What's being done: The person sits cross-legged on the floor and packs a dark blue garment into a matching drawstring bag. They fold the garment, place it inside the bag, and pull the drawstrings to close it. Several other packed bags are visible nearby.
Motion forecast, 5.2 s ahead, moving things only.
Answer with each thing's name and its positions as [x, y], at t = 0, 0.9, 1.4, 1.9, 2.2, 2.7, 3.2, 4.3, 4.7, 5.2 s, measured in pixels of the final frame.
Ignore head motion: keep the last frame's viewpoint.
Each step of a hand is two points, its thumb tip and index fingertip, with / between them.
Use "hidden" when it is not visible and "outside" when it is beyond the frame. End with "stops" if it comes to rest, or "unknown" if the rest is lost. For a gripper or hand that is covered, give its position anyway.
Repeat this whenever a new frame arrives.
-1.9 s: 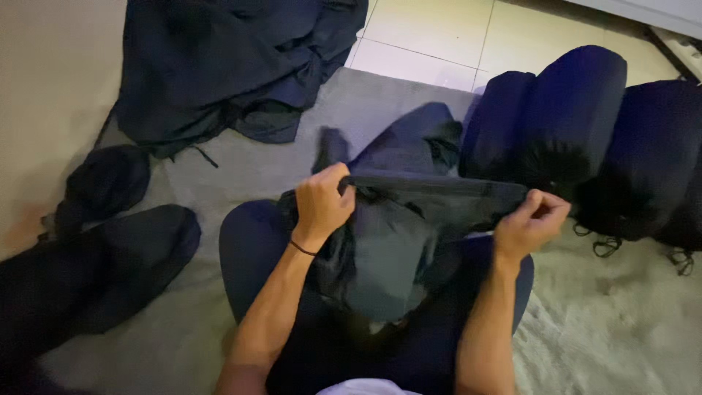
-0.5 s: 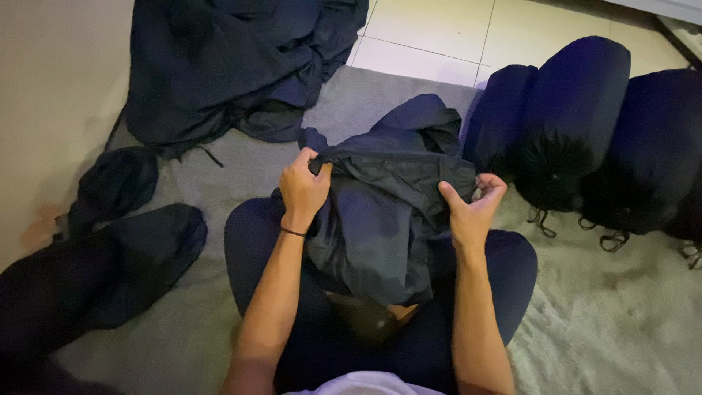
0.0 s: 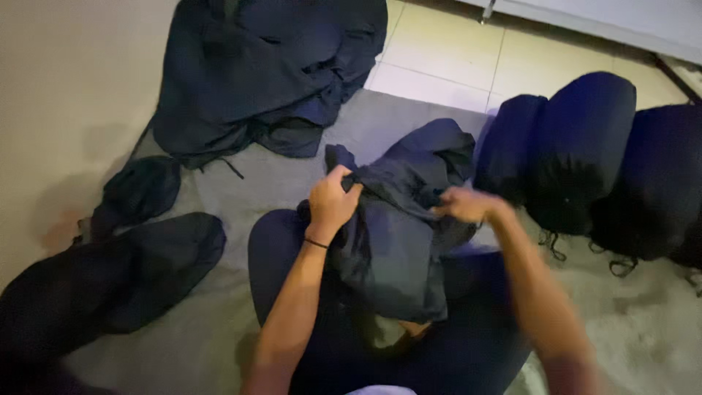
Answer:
dark blue nylon garment: [400, 214] [422, 167] [451, 105] [459, 124] [460, 126] [459, 130] stops
left hand: [360, 186]/[352, 176] [343, 176]/[329, 164] [351, 175]/[340, 180] [418, 212]/[411, 209] [413, 215]/[405, 201] [398, 194]/[401, 203] [416, 213]/[408, 222] [414, 216]/[403, 218] [404, 212]/[396, 195] [397, 224]/[401, 206]
right hand: [442, 194]/[450, 204] [427, 231]/[436, 228] [521, 56]/[544, 40] [426, 214]/[427, 221] [433, 213]/[434, 224] [449, 211]/[447, 219] [439, 211]/[436, 218] [419, 218]/[420, 226] [416, 219]/[417, 228] [420, 217]/[425, 232]

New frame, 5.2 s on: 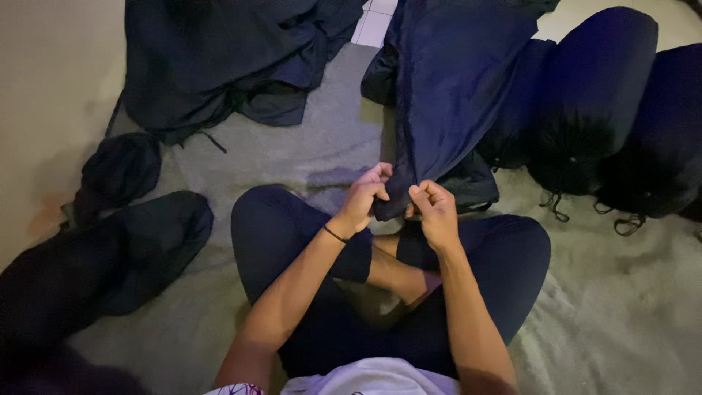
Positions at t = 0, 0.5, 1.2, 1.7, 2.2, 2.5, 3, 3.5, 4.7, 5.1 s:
left hand: [387, 196]/[391, 177] [388, 165]/[386, 187] [402, 181]/[394, 198] [392, 168]/[388, 193] [384, 166]/[383, 193] [379, 160]/[380, 187] [398, 176]/[393, 195] [394, 170]/[389, 192] [389, 166]/[384, 189] [388, 166]/[381, 188]
right hand: [411, 187]/[417, 203] [405, 189]/[409, 212] [429, 179]/[427, 199] [408, 188]/[408, 209] [406, 190]/[406, 212] [409, 187]/[408, 212] [414, 185]/[414, 204] [427, 179]/[421, 204] stops

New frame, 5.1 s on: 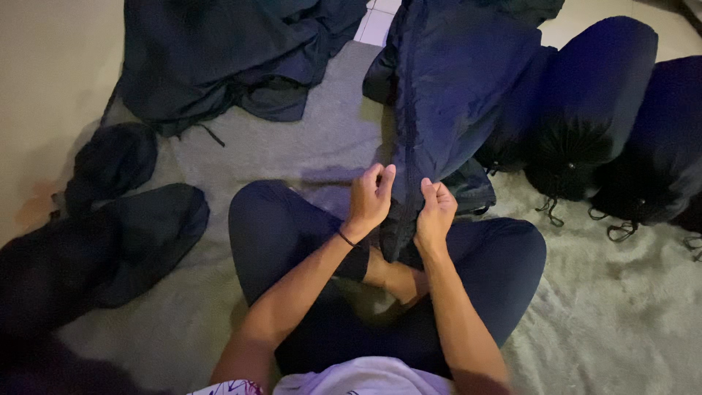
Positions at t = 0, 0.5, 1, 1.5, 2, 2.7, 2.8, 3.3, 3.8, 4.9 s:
dark blue nylon garment: [445, 104] [446, 106] [446, 105] [444, 109] [447, 109] [444, 110] [443, 110] [440, 114] [440, 117] [438, 122]
left hand: [391, 165]/[383, 187] [387, 163]/[382, 183] [387, 164]/[381, 181] [387, 165]/[389, 176] [412, 186]/[404, 189] [403, 171]/[404, 182] [393, 170]/[396, 181] [396, 172]/[388, 183] [400, 168]/[394, 174] [395, 170]/[391, 182]
right hand: [430, 181]/[430, 201] [429, 181]/[432, 200] [425, 182]/[426, 201] [404, 186]/[406, 206] [429, 175]/[422, 194] [415, 180]/[415, 202] [413, 181]/[415, 205] [430, 176]/[435, 192] [436, 177]/[430, 201] [418, 181]/[422, 203]

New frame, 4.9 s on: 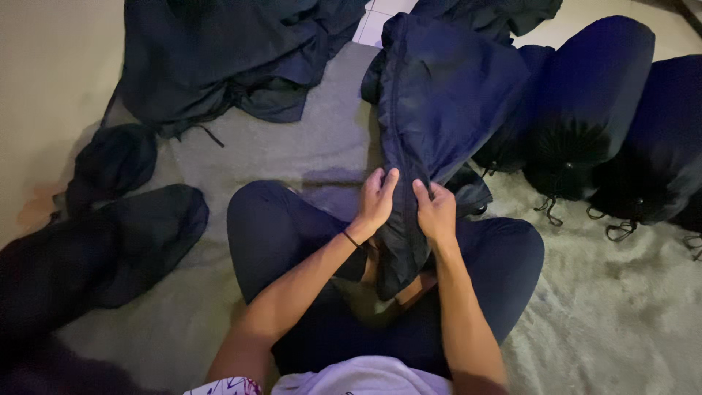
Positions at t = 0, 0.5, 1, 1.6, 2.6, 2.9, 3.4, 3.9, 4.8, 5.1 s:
left hand: [394, 171]/[390, 182] [381, 154]/[375, 163] [370, 159]/[375, 170] [397, 166]/[393, 188] [378, 157]/[373, 177] [398, 168]/[393, 192] [384, 159]/[380, 176] [366, 156]/[371, 167] [392, 164]/[384, 184] [387, 162]/[384, 182]
right hand: [417, 182]/[421, 204] [422, 181]/[421, 202] [425, 181]/[430, 198] [421, 181]/[426, 202] [422, 180]/[429, 197] [421, 182]/[420, 198] [431, 179]/[435, 196] [433, 178]/[433, 195] [432, 178]/[434, 190] [410, 183]/[411, 204]

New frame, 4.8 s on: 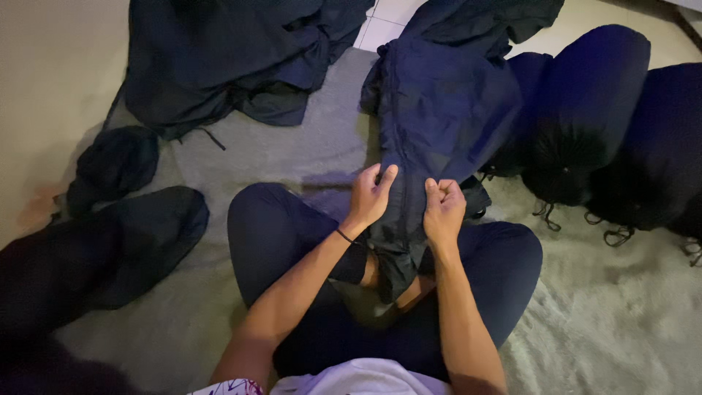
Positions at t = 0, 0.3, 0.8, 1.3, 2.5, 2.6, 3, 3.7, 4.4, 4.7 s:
left hand: [392, 167]/[383, 187] [387, 165]/[384, 185] [383, 163]/[375, 182] [400, 175]/[393, 185] [395, 174]/[400, 194] [393, 168]/[394, 193] [371, 159]/[372, 179] [396, 177]/[397, 182] [381, 168]/[384, 169] [396, 176]/[398, 176]
right hand: [431, 181]/[433, 193] [409, 186]/[410, 207] [432, 180]/[432, 203] [421, 187]/[425, 204] [425, 182]/[425, 204] [413, 185]/[415, 205] [437, 181]/[433, 201] [425, 181]/[426, 202] [413, 187]/[417, 208] [416, 183]/[421, 203]

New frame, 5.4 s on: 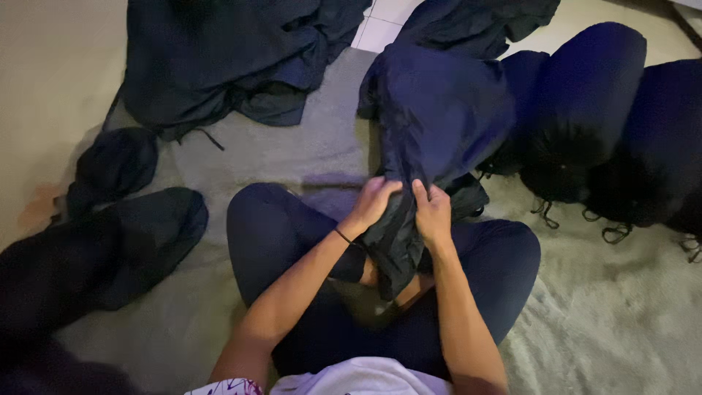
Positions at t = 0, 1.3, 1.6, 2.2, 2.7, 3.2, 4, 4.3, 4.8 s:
left hand: [400, 177]/[402, 187] [393, 164]/[396, 177] [385, 170]/[387, 181] [386, 161]/[380, 186] [372, 161]/[376, 159] [399, 171]/[391, 184] [389, 164]/[384, 160] [400, 176]/[394, 168] [396, 170]/[392, 179]
right hand: [418, 181]/[419, 202] [415, 184]/[418, 208] [419, 184]/[433, 196] [433, 177]/[429, 200] [425, 182]/[427, 207] [429, 178]/[430, 203] [426, 180]/[435, 187] [424, 178]/[421, 190] [428, 177]/[426, 192]

